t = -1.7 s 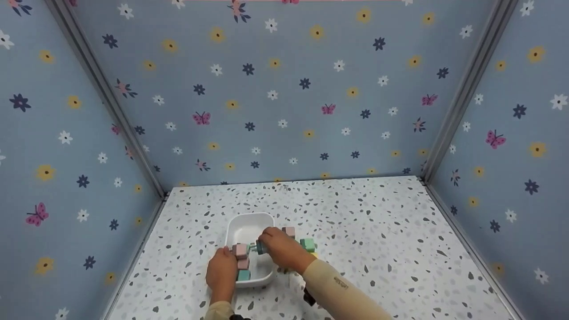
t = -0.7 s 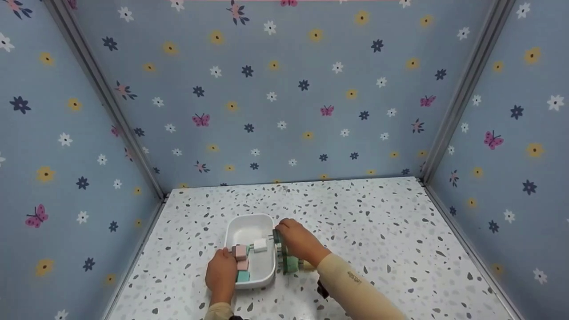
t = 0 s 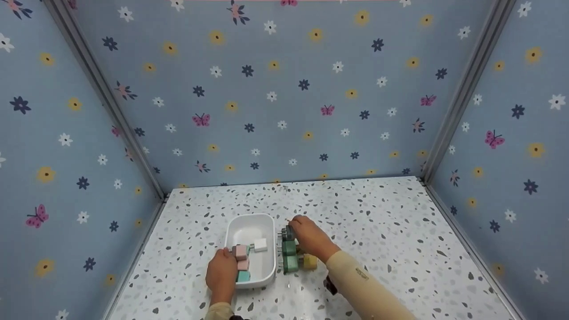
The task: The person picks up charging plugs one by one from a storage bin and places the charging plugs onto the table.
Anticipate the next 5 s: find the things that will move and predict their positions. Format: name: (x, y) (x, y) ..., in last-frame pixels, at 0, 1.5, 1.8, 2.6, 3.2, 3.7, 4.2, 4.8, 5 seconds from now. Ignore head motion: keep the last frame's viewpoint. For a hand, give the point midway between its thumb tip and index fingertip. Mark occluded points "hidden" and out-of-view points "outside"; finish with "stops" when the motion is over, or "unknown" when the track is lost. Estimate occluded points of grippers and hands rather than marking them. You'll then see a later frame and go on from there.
teal charging plug: (290, 232) (302, 229) stops
right hand: (286, 227) (298, 223) stops

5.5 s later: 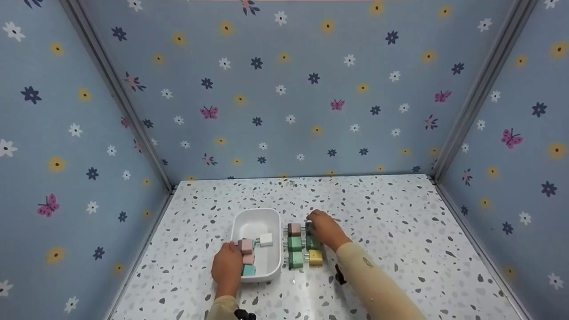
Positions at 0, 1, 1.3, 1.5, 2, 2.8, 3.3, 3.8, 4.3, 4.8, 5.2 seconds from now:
right hand: (301, 219) (274, 218) (266, 222) (262, 224) (259, 228) (257, 230) (256, 230) (256, 228) (257, 229) (259, 234) (259, 236)

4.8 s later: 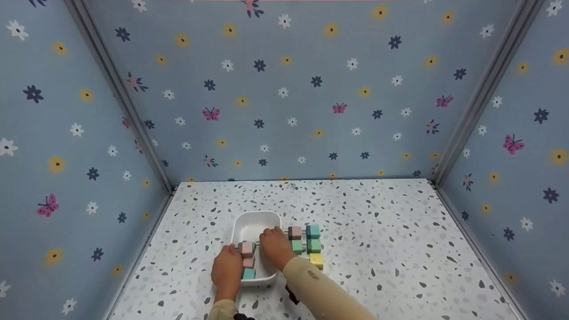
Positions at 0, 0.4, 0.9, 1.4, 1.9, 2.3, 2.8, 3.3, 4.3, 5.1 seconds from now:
white charging plug: hidden hidden hidden hidden (263, 240) (262, 241) (263, 242) (269, 242) (288, 240) (304, 245)
right hand: (260, 237) (260, 239) (259, 238) (258, 236) (260, 234) (259, 234) (260, 236) (265, 236) (284, 235) (301, 239)

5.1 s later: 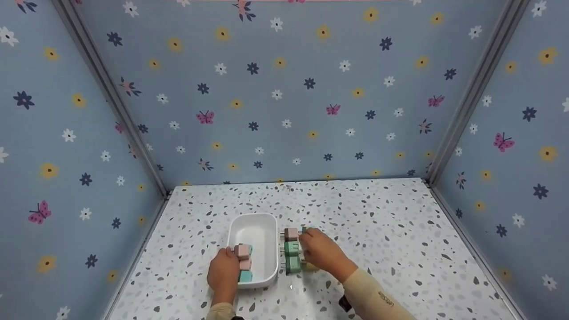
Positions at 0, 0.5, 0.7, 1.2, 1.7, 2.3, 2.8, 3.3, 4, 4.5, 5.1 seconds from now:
white charging plug: (300, 246) hidden hidden hidden (326, 257) (328, 261) (327, 262) (328, 261) (328, 261) hidden hidden
right hand: (297, 241) (306, 244) (307, 245) (314, 248) (321, 252) (322, 255) (319, 256) (321, 256) (321, 255) (312, 249) (299, 249)

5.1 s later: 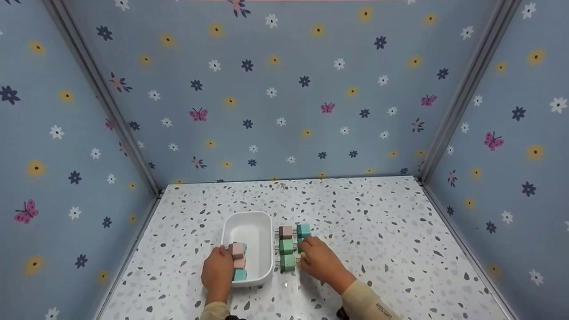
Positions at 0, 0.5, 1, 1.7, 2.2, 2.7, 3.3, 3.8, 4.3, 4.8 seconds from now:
right hand: (294, 247) (273, 251) (255, 258) (242, 262) (234, 262) (231, 264) (234, 267) (229, 266) (228, 268) (231, 270)

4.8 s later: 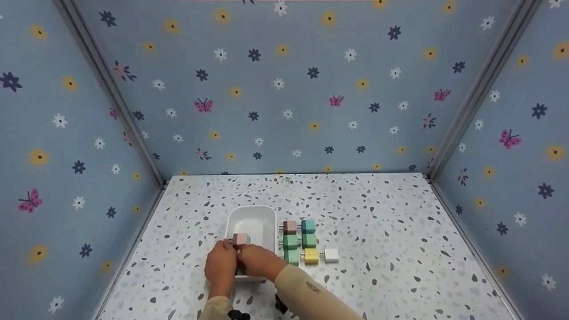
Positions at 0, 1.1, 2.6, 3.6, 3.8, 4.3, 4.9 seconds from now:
teal charging plug: (241, 269) (241, 267) (257, 254) (271, 245) (275, 242) (283, 238) (294, 233)
right hand: (235, 264) (236, 264) (254, 251) (268, 240) (271, 238) (278, 234) (287, 232)

